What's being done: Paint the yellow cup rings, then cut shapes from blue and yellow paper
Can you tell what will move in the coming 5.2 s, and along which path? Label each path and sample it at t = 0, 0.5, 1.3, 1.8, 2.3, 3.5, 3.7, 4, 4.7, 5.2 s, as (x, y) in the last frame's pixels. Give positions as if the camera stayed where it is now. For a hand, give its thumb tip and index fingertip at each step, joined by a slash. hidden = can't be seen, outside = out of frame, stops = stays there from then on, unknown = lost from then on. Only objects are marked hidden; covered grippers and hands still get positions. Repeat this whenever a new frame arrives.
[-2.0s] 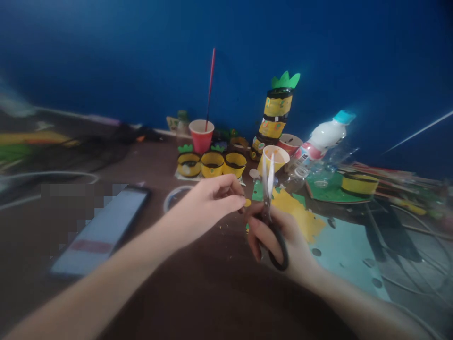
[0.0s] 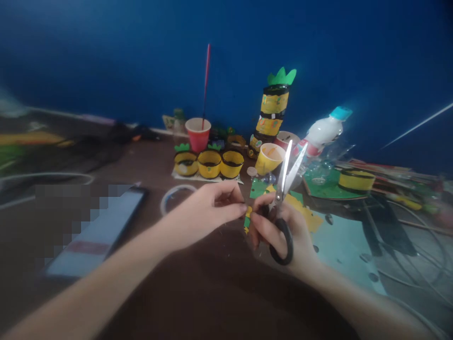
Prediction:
black-handled scissors: (277, 204) (281, 207) (273, 205) (258, 217) (253, 224) stops
left hand: (249, 206)/(238, 213) (246, 200)/(244, 226) (244, 214)/(236, 218) (244, 203)/(239, 212) (244, 204)/(241, 212) (242, 205)/(241, 212) (242, 204)/(241, 210) stops
right hand: (250, 213)/(255, 213) (249, 215)/(257, 214) (247, 214)/(252, 216) (242, 231)/(245, 231) (240, 241)/(244, 241) (237, 242)/(246, 244) (237, 240)/(247, 244) (236, 243)/(247, 244) (239, 238)/(247, 246) (239, 239)/(248, 248)

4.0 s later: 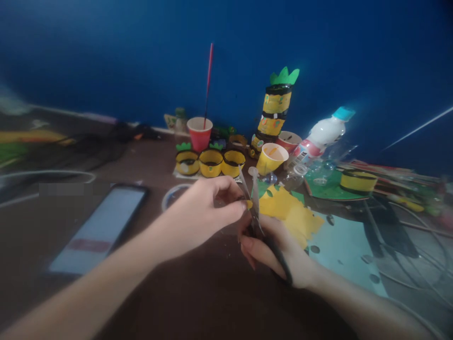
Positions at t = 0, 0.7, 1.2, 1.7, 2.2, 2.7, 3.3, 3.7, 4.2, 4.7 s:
left hand: (242, 204)/(242, 211) (243, 203)/(242, 210) (243, 202)/(242, 208) (241, 200)/(242, 207) (245, 201)/(247, 203) (244, 197)/(243, 203) stops
right hand: (238, 242)/(249, 244) (241, 237)/(249, 246) (241, 239)/(250, 247) (240, 237)/(249, 247) (241, 227)/(250, 239) (239, 229)/(250, 241) (239, 230)/(250, 242) (240, 231)/(249, 242) stops

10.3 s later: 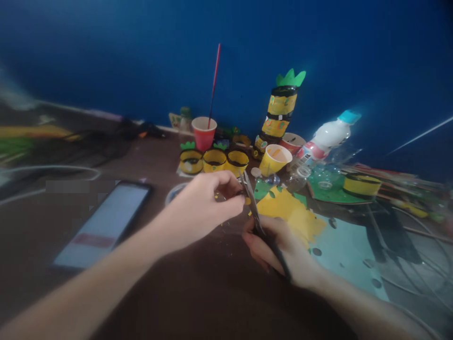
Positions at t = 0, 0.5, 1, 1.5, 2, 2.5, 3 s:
black-handled scissors: (258, 223) (269, 207) (268, 199) (270, 198) (270, 197) (272, 196) (304, 179)
small yellow paper cutout: (248, 201) (221, 187) (218, 193) (220, 193) (223, 192) stops
notched yellow paper sheet: (294, 214) (294, 214) (294, 214) (306, 214) (308, 213) (309, 214) (300, 231)
left hand: (242, 198)/(242, 203) (223, 187)/(220, 190) (214, 189)/(212, 192) (226, 191)/(223, 194) (227, 190)/(223, 192) (225, 186)/(225, 188) (253, 206)/(253, 201)
right hand: (243, 236)/(253, 248) (252, 210)/(259, 224) (254, 203)/(257, 213) (256, 201)/(261, 212) (255, 203)/(261, 213) (258, 200)/(263, 210) (284, 185)/(286, 193)

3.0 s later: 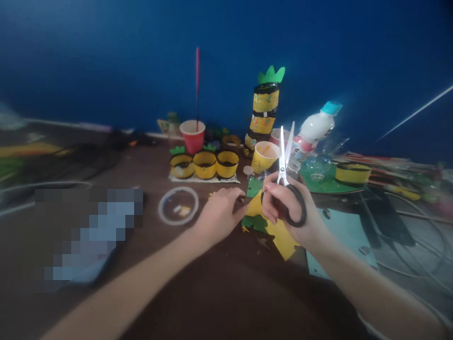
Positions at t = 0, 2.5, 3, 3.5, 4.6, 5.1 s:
black-handled scissors: (283, 176) (309, 171) (259, 200) (249, 218) (257, 220) (257, 220)
notched yellow paper sheet: (277, 227) (239, 182) (172, 135) (207, 171) (196, 188) (198, 190)
left hand: (243, 205)/(244, 200) (243, 251)/(252, 240) (190, 160)/(204, 168) (217, 191)/(210, 180) (228, 219)/(233, 222) (213, 228)/(225, 214)
right hand: (265, 183)/(268, 190) (279, 170)/(285, 172) (243, 210)/(243, 207) (227, 236)/(230, 232) (238, 238)/(239, 242) (242, 244)/(242, 243)

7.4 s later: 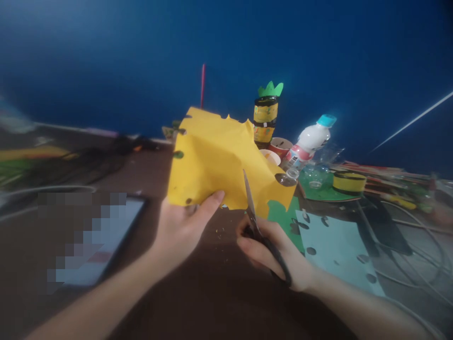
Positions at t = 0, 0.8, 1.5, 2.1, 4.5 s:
black-handled scissors: (254, 225) (248, 228) (245, 241) (242, 244) hidden
notched yellow paper sheet: (222, 165) (230, 157) (247, 168) (225, 193) (306, 238)
left hand: (219, 191)/(217, 184) (218, 185)/(219, 180) (215, 191)/(217, 193) (208, 185)/(201, 198) (226, 225)/(231, 232)
right hand: (234, 240)/(245, 248) (232, 249)/(245, 253) (232, 261)/(246, 262) (231, 273)/(241, 273) unknown

